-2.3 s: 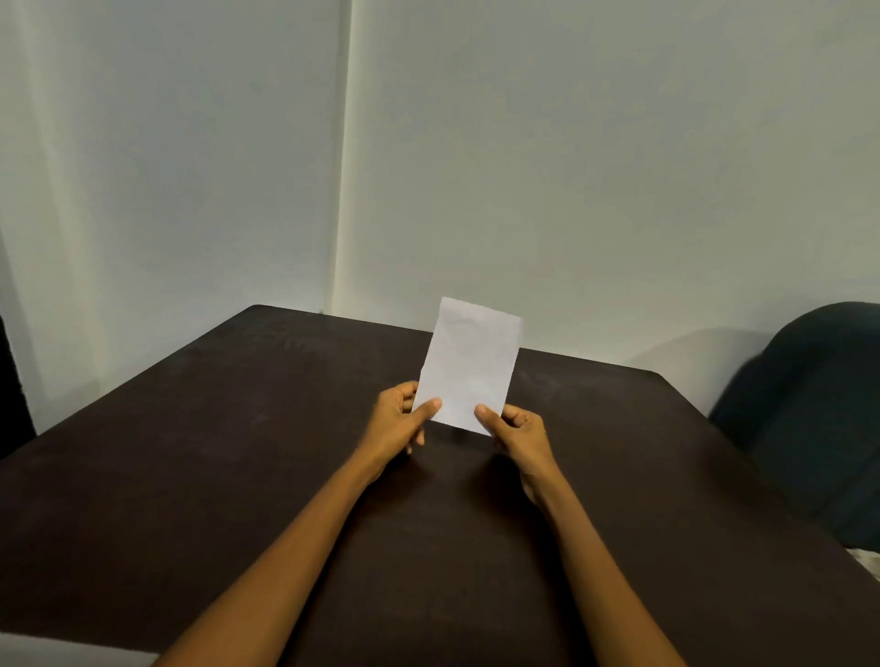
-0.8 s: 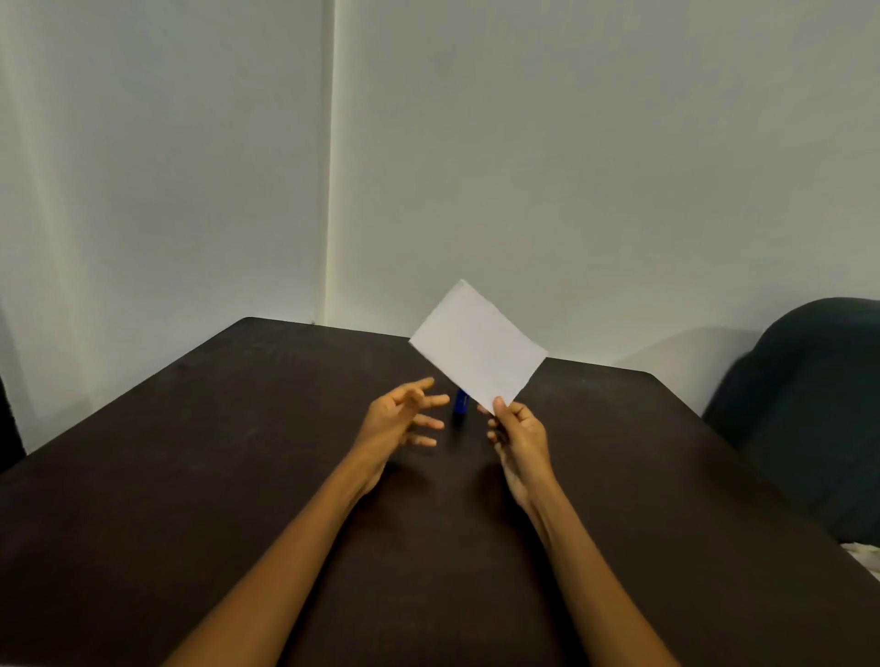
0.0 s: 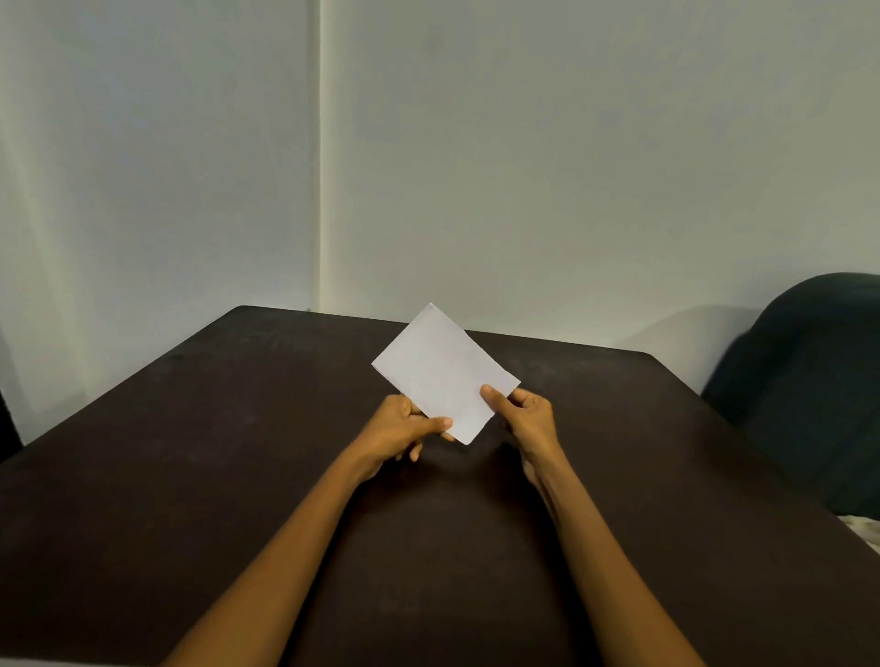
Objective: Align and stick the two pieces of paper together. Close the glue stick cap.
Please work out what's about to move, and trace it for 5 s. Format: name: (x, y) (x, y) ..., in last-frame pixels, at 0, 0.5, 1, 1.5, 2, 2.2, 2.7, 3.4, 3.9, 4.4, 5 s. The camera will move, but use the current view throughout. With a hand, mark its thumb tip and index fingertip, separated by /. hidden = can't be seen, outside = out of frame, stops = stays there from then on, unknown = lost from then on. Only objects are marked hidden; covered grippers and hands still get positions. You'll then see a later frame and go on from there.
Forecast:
white paper sheets stuck together: (445, 373) (439, 364) (474, 396) (482, 372) (431, 409) (429, 411) (457, 441) (438, 422) (525, 414) (548, 435) (537, 435)
left hand: (449, 419)/(449, 427) (428, 394)/(416, 378) (449, 423)/(444, 392) (418, 369)/(456, 385) (369, 354)/(392, 352) (402, 369)/(378, 357) (443, 409)/(425, 377) (406, 377)/(411, 392) (499, 418)/(469, 371) (509, 429)/(507, 410) (504, 414)/(503, 393)
right hand: (481, 390)/(481, 391) (475, 392)/(474, 385) (539, 363)/(541, 348) (483, 388)/(487, 385) (443, 426)/(442, 430) (440, 425)/(441, 428) (472, 388)/(469, 390) (459, 405)/(454, 426) (554, 391)/(557, 390) (512, 416)/(507, 402) (552, 399)/(574, 376)

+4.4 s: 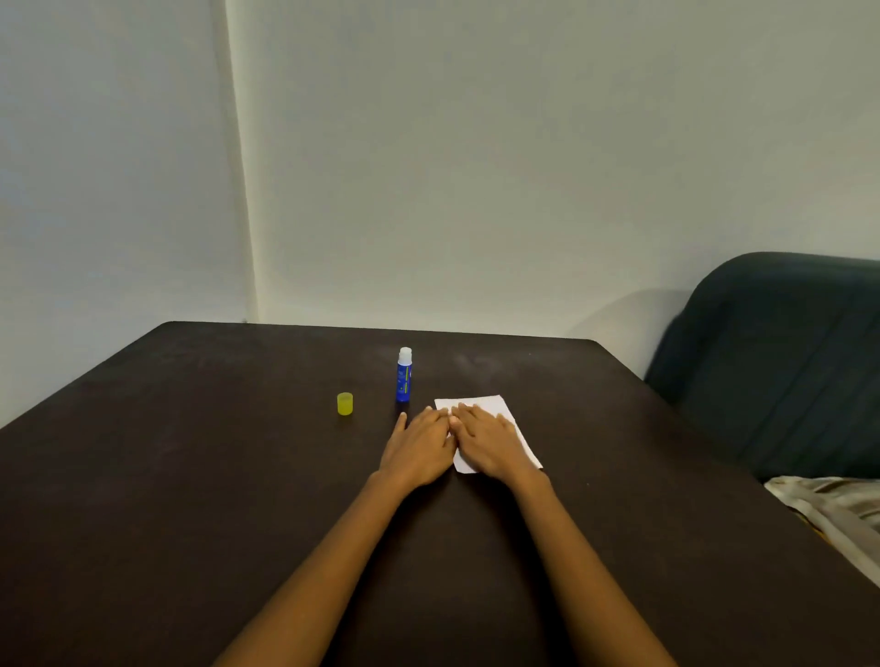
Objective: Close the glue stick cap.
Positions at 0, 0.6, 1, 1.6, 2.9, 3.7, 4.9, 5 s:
blue glue stick: (404, 375) (404, 375) (404, 375) (357, 372) (346, 378) (348, 380) (375, 392) (372, 390)
left hand: (453, 430)/(452, 410) (445, 416)/(445, 394) (363, 391)/(373, 367) (371, 379)/(374, 371) (355, 371)/(359, 361) (359, 374)/(365, 361) (389, 401)/(387, 375) (386, 399)/(384, 373)
right hand: (455, 417)/(452, 402) (494, 395)/(516, 370) (387, 383)/(416, 370) (354, 402)/(347, 388) (355, 403)/(345, 415) (357, 402)/(349, 393) (379, 403)/(391, 381) (375, 403)/(376, 377)

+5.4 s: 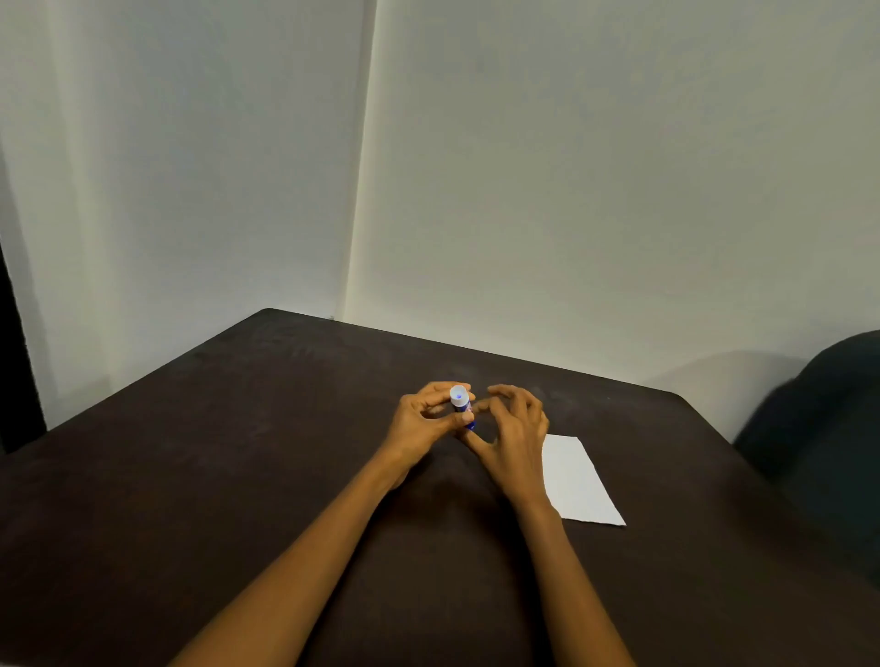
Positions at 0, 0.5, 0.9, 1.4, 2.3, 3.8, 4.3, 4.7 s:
blue glue stick: (465, 408) (449, 397) (450, 399) (416, 386) (455, 426) stops
yellow glue stick cap: hidden hidden hidden (422, 420) (478, 392) (459, 391) (466, 403) (473, 410)
left hand: (471, 415)/(474, 387) (456, 400)/(458, 379) (456, 398)/(459, 382) (424, 379)/(419, 371) (463, 421)/(468, 408) (457, 408)/(464, 402) (453, 416)/(459, 403) (459, 419)/(462, 402)
right hand: (457, 425)/(470, 409) (448, 420)/(448, 405) (446, 421)/(445, 404) (425, 420)/(448, 390) (479, 390)/(483, 383) (422, 442)/(469, 369) (471, 405)/(467, 382) (473, 403)/(468, 406)

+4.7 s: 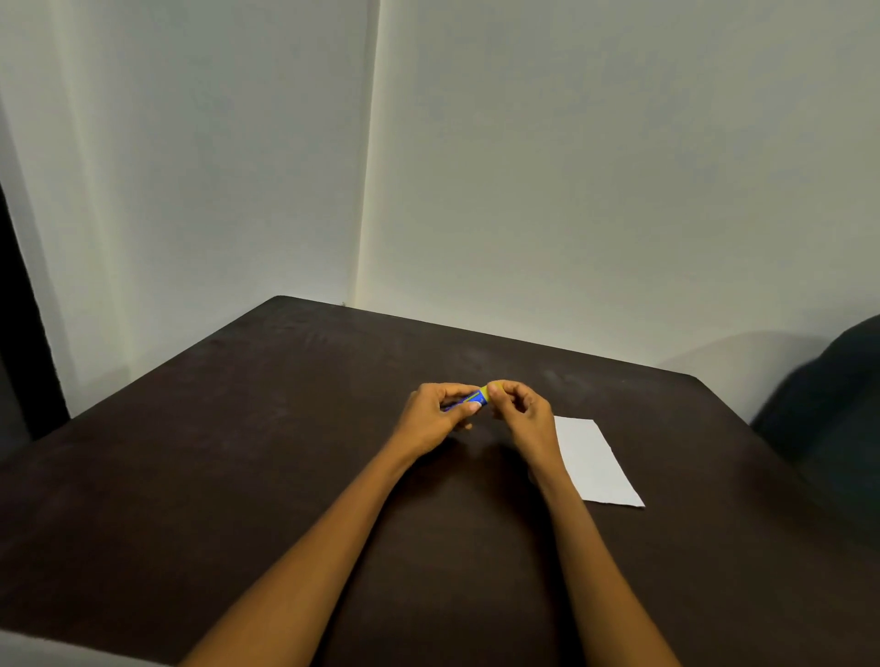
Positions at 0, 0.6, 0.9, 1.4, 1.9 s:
blue glue stick: (467, 404) (468, 403) (448, 382) (468, 400) (470, 399)
yellow glue stick cap: (490, 393) (495, 391) (456, 361) (475, 385) (474, 380)
left hand: (476, 403)/(478, 386) (474, 404)/(480, 387) (455, 382)/(452, 365) (451, 367)/(467, 369) (448, 367)/(459, 370)
right hand: (489, 386)/(484, 390) (486, 382)/(481, 393) (471, 382)/(478, 362) (457, 410)/(462, 394) (458, 409)/(467, 399)

